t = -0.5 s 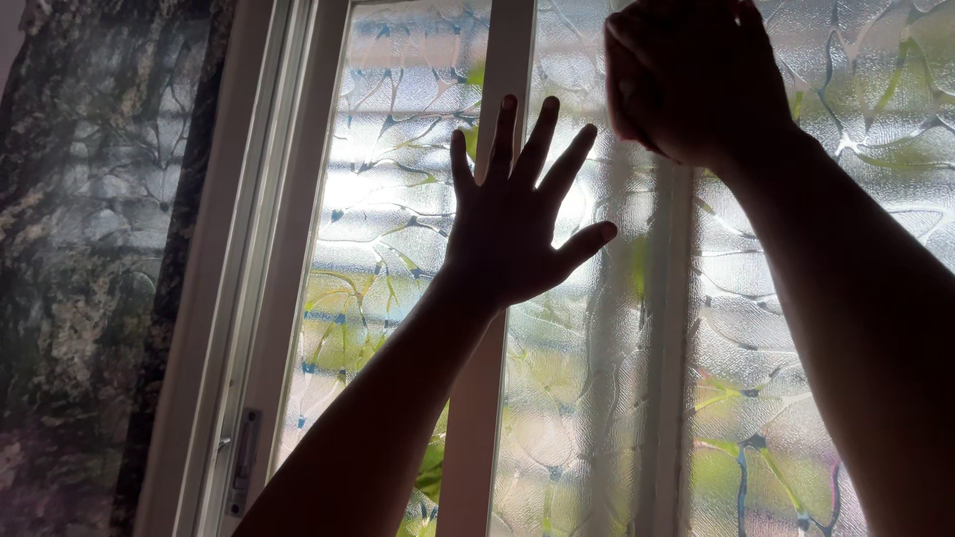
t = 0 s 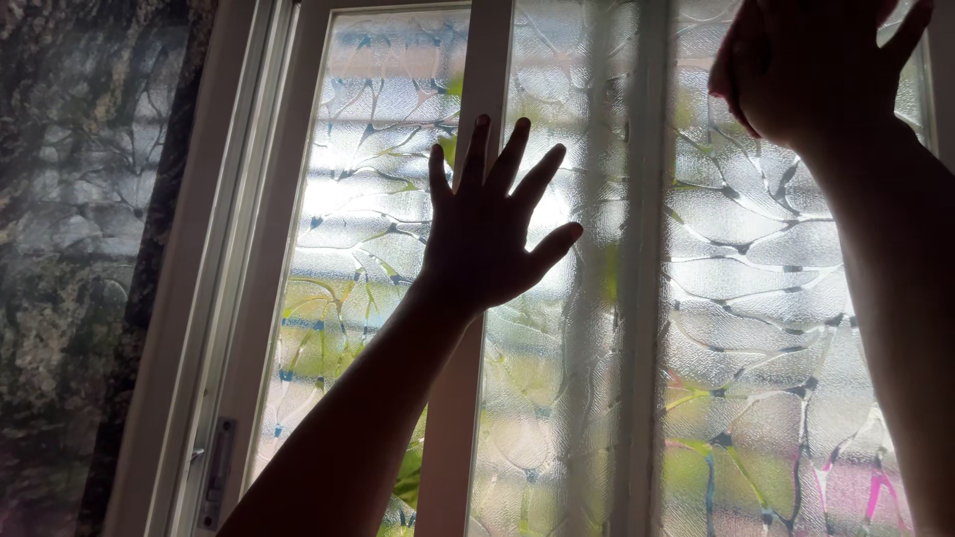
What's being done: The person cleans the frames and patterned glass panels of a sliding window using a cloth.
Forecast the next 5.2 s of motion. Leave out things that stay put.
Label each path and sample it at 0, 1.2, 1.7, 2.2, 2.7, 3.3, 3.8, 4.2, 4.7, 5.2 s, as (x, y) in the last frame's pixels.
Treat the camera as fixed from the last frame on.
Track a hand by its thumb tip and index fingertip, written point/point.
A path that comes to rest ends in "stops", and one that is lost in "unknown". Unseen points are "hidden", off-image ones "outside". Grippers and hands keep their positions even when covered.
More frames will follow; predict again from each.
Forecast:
pink cleaning cloth: (783, 60) (625, 152) (550, 266) (627, 265) (783, 211) (855, 360) (690, 322) (530, 313) (497, 452) outside
left hand: (580, 232)/(556, 146) (539, 208)/(525, 138) (542, 202)/(516, 128) (540, 215)/(526, 162) (523, 234)/(522, 173) (514, 265)/(511, 200) (510, 305)/(489, 236) (506, 306)/(490, 240) (506, 328)/(491, 258) (514, 341)/(495, 263)
right hand: (741, 40)/outside (565, 169)/(581, 114) (494, 296)/(510, 216) (581, 308)/(563, 254) (732, 215)/(725, 188) (766, 348)/(837, 289) (620, 318)/(673, 263) (476, 330)/(495, 279) (437, 524)/(447, 435) outside

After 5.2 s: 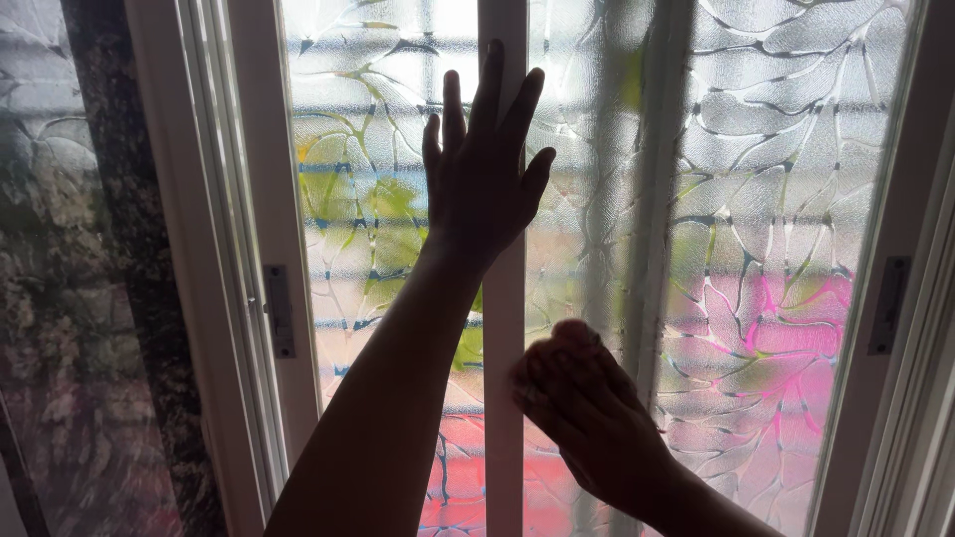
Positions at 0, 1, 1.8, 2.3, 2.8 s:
pink cleaning cloth: (570, 380) (624, 182) (674, 256) (743, 143) (811, 158)
right hand: (567, 415)/(520, 375) (568, 205)/(602, 141) (615, 311)/(628, 234) (714, 130)/(748, 137) (788, 156)/(816, 126)

